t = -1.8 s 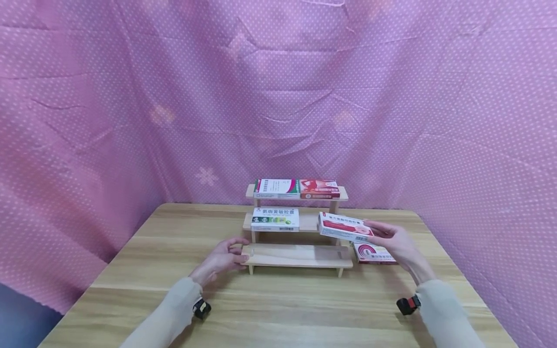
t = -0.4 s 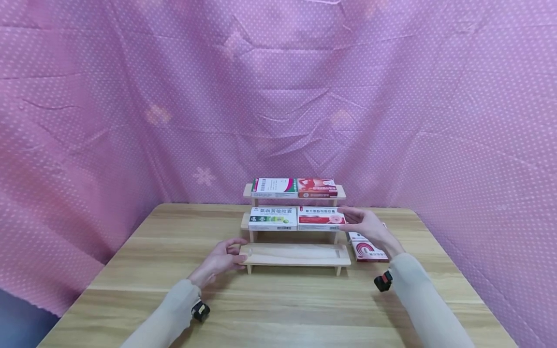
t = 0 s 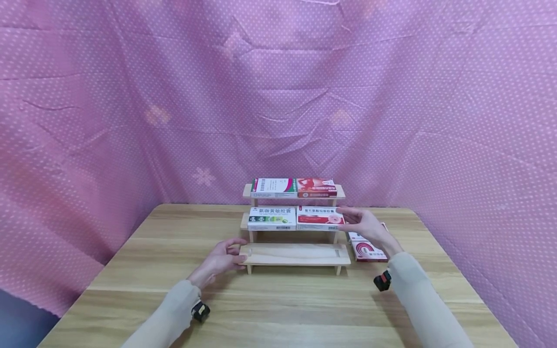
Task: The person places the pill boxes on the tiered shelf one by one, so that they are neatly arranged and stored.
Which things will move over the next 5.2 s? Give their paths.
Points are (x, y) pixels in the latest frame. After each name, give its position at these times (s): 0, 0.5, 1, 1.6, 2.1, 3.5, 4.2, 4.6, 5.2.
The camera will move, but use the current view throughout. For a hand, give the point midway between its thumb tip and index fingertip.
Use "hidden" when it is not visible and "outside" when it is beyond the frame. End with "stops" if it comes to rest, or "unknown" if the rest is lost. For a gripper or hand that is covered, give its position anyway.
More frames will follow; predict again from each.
right hand: (334, 219) (333, 219) (340, 212) (358, 227) (372, 237) (379, 250) (376, 262) (379, 261) (381, 254)

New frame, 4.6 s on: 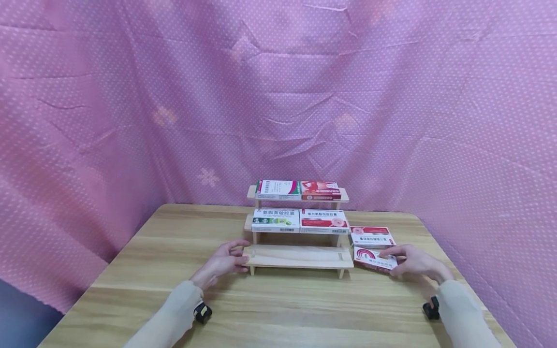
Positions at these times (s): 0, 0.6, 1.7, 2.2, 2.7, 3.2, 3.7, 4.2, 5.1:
white pill box with crimson arcs: (375, 260) (374, 254) (338, 255) (323, 254) (306, 254) (293, 253) (283, 254) (276, 253) (273, 253)
right hand: (382, 265) (384, 258) (350, 255) (333, 256) (315, 257) (303, 257) (292, 257) (284, 258) (282, 258)

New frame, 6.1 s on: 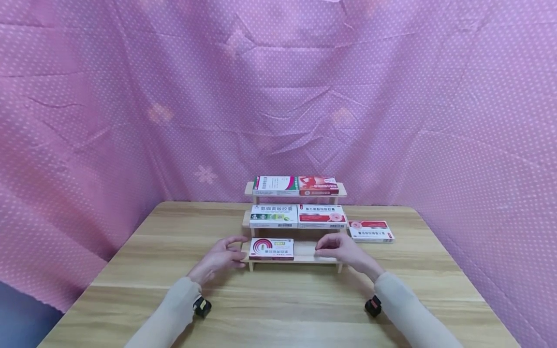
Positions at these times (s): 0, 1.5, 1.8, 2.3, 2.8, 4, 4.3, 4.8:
white and red pill box with pink flower: (371, 231) (371, 231) (371, 231) (369, 232) (370, 231) (371, 248) (371, 249) (377, 243)
right hand: (312, 250) (360, 234) (366, 229) (370, 226) (366, 233) (372, 255) (373, 255) (383, 251)

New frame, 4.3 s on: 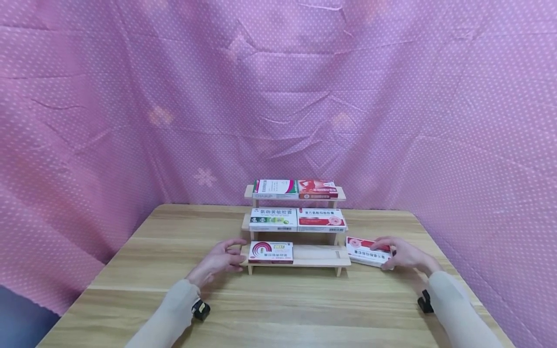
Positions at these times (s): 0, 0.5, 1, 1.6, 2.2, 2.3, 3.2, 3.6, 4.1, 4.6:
white and red pill box with pink flower: (370, 252) (375, 246) (366, 248) (358, 255) (344, 253) (342, 253) (333, 251) (327, 251) (323, 250) (321, 251)
right hand: (372, 258) (381, 254) (375, 256) (367, 260) (350, 258) (349, 258) (340, 253) (335, 251) (332, 250) (331, 252)

